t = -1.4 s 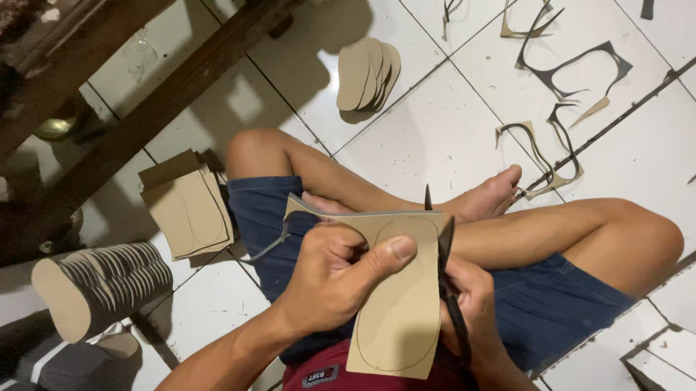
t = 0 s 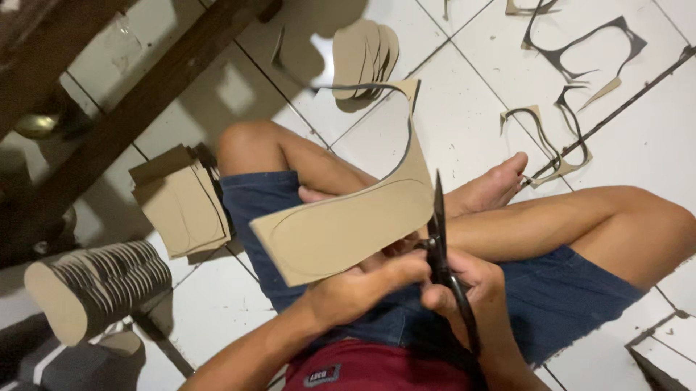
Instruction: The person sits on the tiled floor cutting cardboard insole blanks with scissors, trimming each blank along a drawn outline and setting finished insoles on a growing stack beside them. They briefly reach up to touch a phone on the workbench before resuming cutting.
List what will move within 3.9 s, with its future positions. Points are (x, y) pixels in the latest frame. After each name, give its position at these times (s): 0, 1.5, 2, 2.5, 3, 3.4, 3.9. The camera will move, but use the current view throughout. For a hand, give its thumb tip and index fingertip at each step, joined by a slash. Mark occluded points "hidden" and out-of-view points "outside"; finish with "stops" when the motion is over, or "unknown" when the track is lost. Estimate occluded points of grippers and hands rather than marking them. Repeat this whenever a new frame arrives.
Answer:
black scissors: (438, 252) (421, 268) (418, 267) (420, 274) (435, 281) (440, 270) (437, 277)
tan cardboard insole blank: (346, 229) (332, 214) (342, 188) (351, 202) (378, 242) (393, 257) (396, 280)
thin cardboard offcut strip: (409, 91) (468, 165) (481, 178) (477, 179) (483, 185) (465, 165) (446, 213)
left hand: (408, 248)/(405, 215) (376, 241)/(372, 248) (362, 217)/(363, 214) (368, 218)/(370, 232) (391, 251)/(397, 269) (383, 248)/(398, 250) (387, 258)/(395, 279)
right hand: (424, 296)/(413, 265) (432, 321)/(404, 277) (417, 326)/(406, 298) (411, 318)/(413, 303) (406, 307)/(407, 288) (419, 287)/(414, 276) (420, 290)/(414, 276)

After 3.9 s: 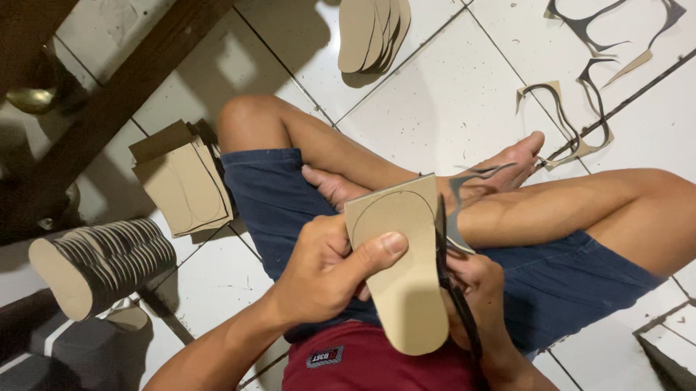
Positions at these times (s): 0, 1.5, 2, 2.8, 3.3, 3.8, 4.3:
black scissors: (443, 261) (428, 245) (429, 250) (428, 250) (426, 260) (423, 265) (465, 255)
tan cardboard insole blank: (401, 264) (334, 218) (337, 224) (334, 217) (339, 228) (341, 224) (344, 217)
thin cardboard offcut strip: (457, 195) (442, 182) (452, 195) (440, 182) (430, 189) (412, 217) (395, 184)
left hand: (393, 241)/(400, 263) (376, 224)/(395, 208) (366, 219)/(386, 210) (369, 222)/(372, 225) (377, 238)/(374, 241) (375, 248)/(384, 235) (378, 237)/(392, 221)
right hand: (425, 273)/(419, 259) (422, 299)/(410, 264) (429, 300)/(406, 265) (429, 309)/(419, 290) (430, 317)/(415, 288) (424, 334)/(427, 300) (442, 284)/(446, 284)

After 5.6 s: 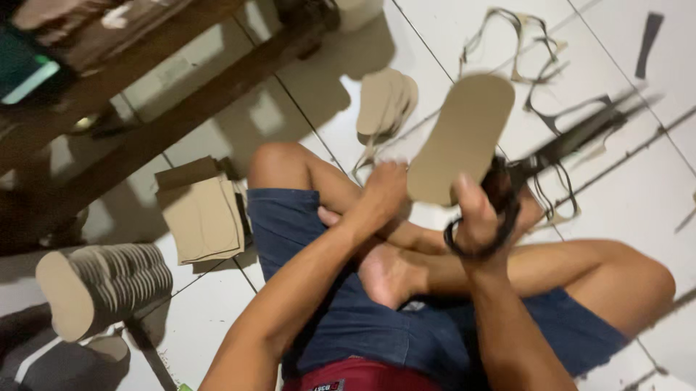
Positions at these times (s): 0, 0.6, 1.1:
black scissors: (527, 168) (597, 229) (551, 236)
thin cardboard offcut strip: (365, 157) (470, 188) hidden
left hand: (415, 189)/(421, 172) (476, 220)/(475, 212) (450, 199)/(452, 185)
right hand: (463, 181)/(461, 181) (553, 209)/(550, 205) (524, 230)/(519, 228)

